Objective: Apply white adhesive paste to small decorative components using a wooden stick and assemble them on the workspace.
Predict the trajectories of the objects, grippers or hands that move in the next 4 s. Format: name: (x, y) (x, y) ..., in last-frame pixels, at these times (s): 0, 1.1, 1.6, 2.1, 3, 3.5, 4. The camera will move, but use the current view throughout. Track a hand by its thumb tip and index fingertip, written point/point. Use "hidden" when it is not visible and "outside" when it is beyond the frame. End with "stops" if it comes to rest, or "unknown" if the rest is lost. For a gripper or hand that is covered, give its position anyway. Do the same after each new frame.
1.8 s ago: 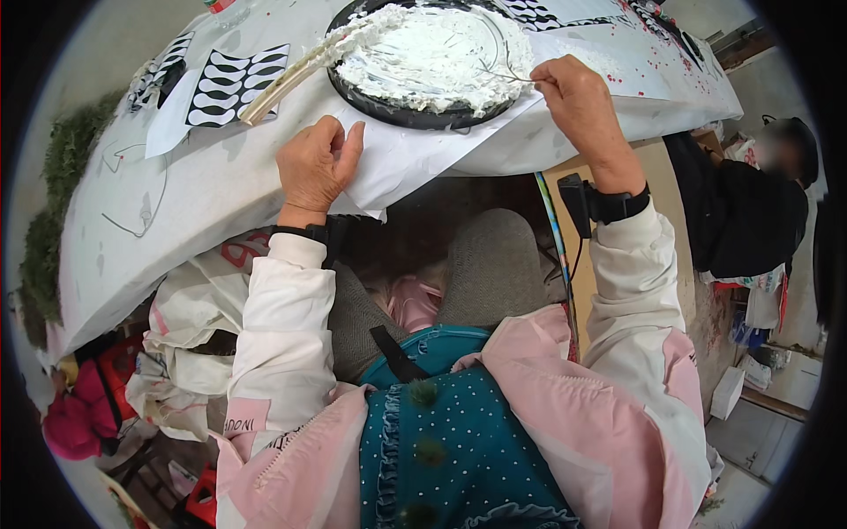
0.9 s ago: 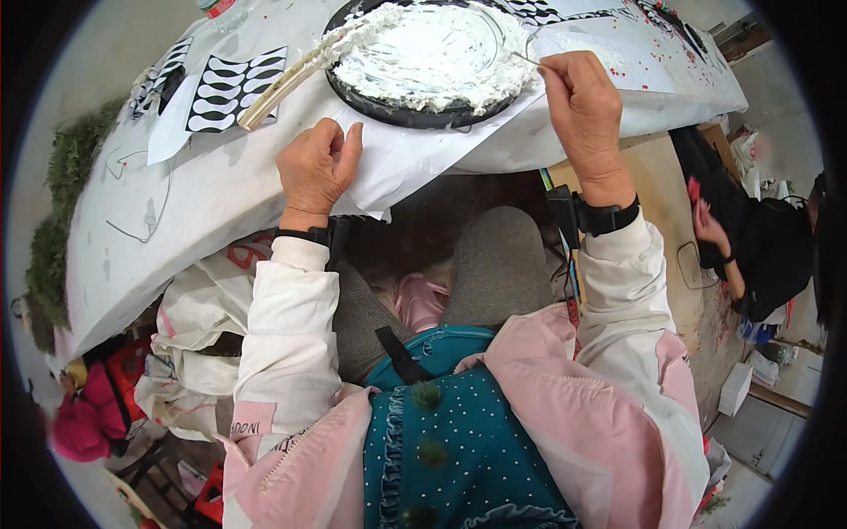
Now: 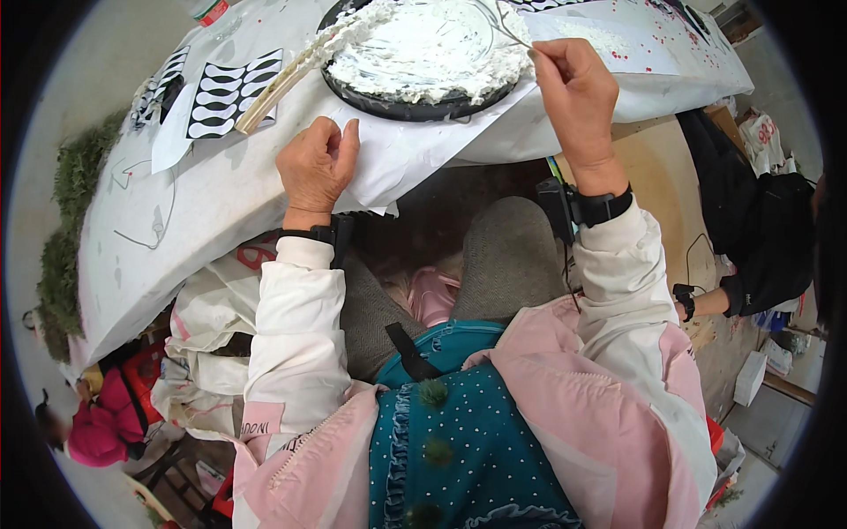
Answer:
thin branched wire twig: (508, 30) (495, 35) (502, 53) (513, 59) (496, 60) (491, 31) (493, 53)
right hand: (538, 57)/(540, 48) (527, 42)/(530, 39) (536, 66)/(535, 61) (541, 73)/(542, 65) (525, 61)/(522, 60) (533, 39)/(531, 39) (529, 52)/(522, 52)

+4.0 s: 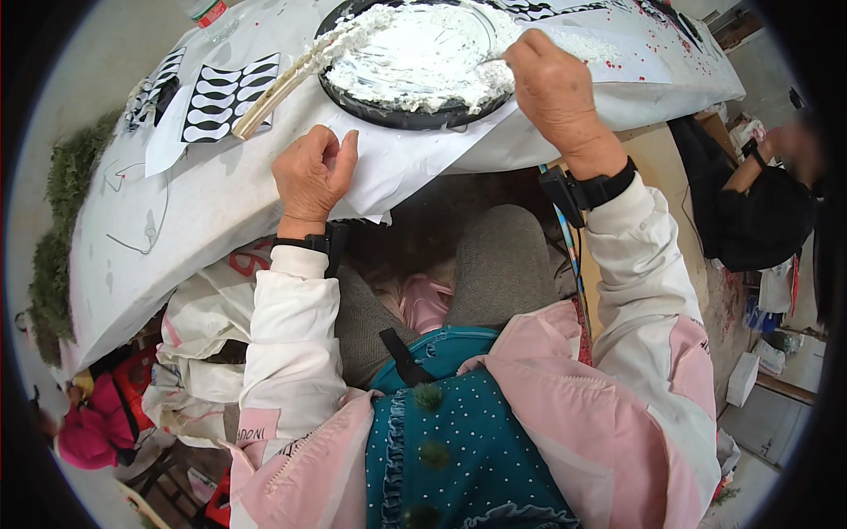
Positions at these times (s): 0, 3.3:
right hand: (523, 60)/(517, 60) (506, 68)/(515, 70)

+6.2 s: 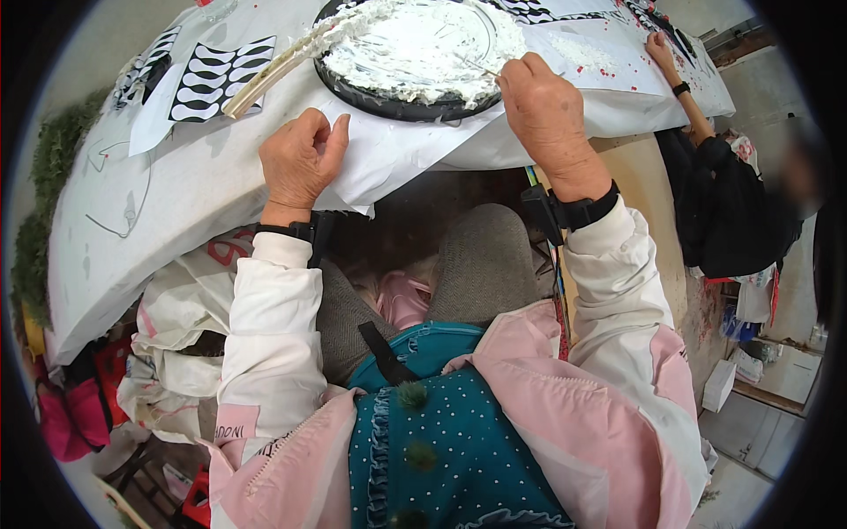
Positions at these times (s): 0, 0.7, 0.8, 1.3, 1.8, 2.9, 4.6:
thin branched wire twig: (478, 66) (479, 79) (484, 77) (480, 73) (483, 61) (474, 74) (505, 75)
right hand: (506, 78)/(513, 79) (505, 78)/(509, 77) (510, 75)/(513, 75) (508, 72)/(508, 72) (515, 68)/(512, 63) (498, 72)/(509, 76) (529, 65)/(534, 66)

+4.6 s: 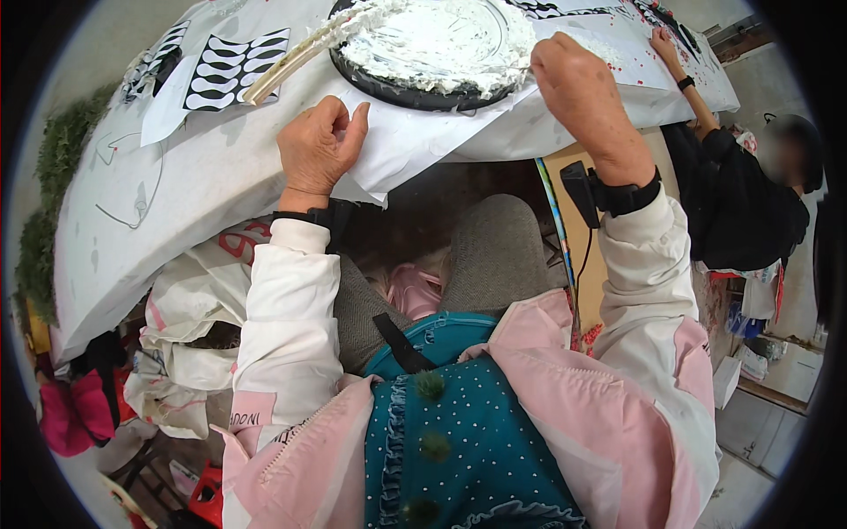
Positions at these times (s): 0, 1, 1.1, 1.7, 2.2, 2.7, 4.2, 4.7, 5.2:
thin branched wire twig: (517, 69) (490, 45) (486, 42) (476, 71) (512, 59) (515, 83) (469, 104) (464, 106) (458, 107)
paste-coated wooden stick: (319, 45) (319, 45) (319, 45) (319, 45) (319, 45) (329, 36) (339, 53) stops
right hand: (540, 59)/(545, 60) (523, 63)/(523, 62) (525, 55)/(523, 54) (513, 71)/(506, 67) (536, 72)/(537, 63) (538, 98)/(537, 83) (504, 115)/(501, 100) unknown

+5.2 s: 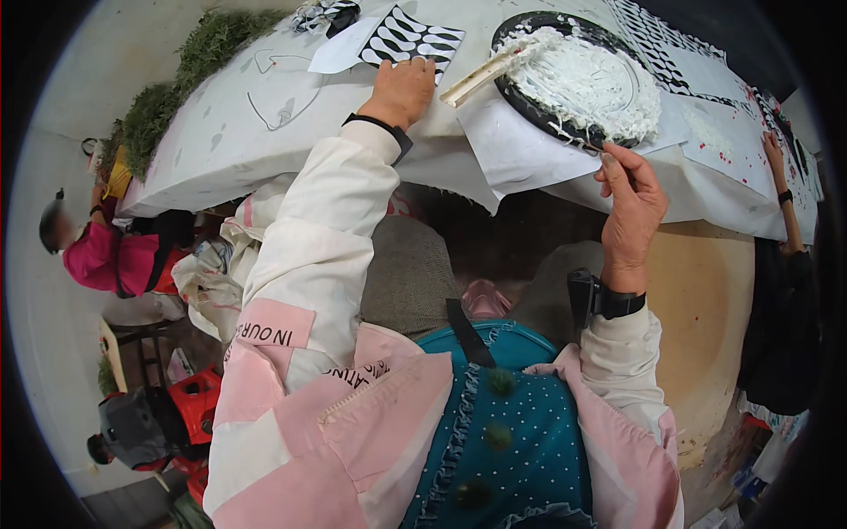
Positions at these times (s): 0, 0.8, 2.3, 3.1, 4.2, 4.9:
thin branched wire twig: (582, 140) (575, 142) (608, 131) (574, 136) (618, 121) (627, 117)
paste-coated wooden stick: (498, 65) (498, 65) (509, 163) (519, 178) (526, 178) (527, 177)
left hand: (419, 85)/(431, 64) (422, 99)/(414, 101) (446, 220)/(461, 240) (461, 236)/(473, 256) (458, 247)/(459, 251) (457, 247)/(453, 241)
right hand: (607, 160)/(607, 147) (598, 161)/(599, 148) (630, 157)/(633, 138) (604, 162)/(598, 152) (638, 152)/(639, 140) (643, 148)/(647, 142)

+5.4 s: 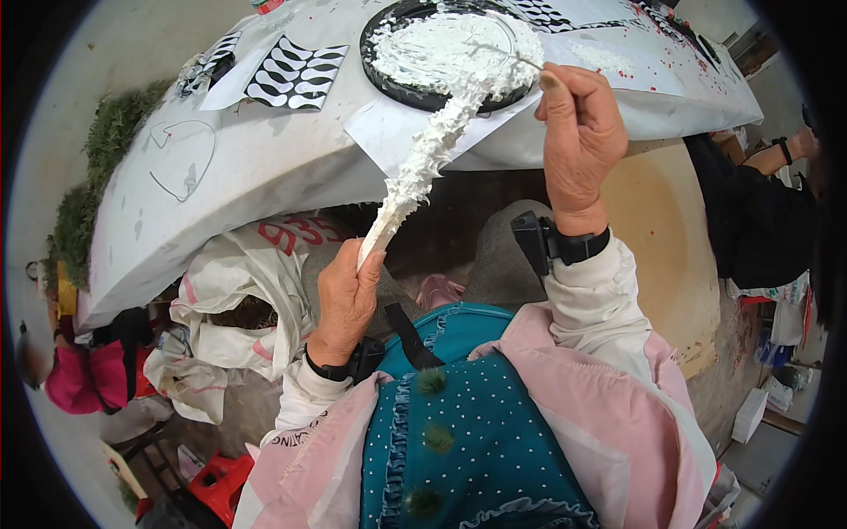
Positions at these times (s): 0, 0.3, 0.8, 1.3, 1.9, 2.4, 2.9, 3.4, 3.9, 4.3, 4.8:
thin branched wire twig: (511, 56) (492, 77) (484, 85) (502, 79) (535, 90) (548, 96) (513, 89) (499, 106) (609, 86) (639, 65) (608, 67)
paste-coated wooden stick: (425, 160) (424, 162) (414, 165) (414, 160) (396, 60) (404, 68) stops
left hand: (379, 253)/(374, 248) (379, 254)/(374, 249) (372, 255)/(368, 251) (370, 250)/(366, 247) (351, 113)/(335, 119) (381, 102)/(363, 53) (444, 387)/(431, 378) (318, 330)/(294, 294) (279, 135)/(276, 107) (266, 128)/(252, 116) (283, 124)/(263, 113)
right hand: (546, 77)/(547, 73) (525, 82)/(525, 85) (522, 84)/(527, 90) (534, 87)/(534, 94) (570, 106)/(565, 113) (579, 109)/(574, 117) (539, 101)/(537, 112) (539, 112)/(536, 117) (629, 89)/(627, 91) (649, 80)/(648, 77) (614, 79)/(617, 74)

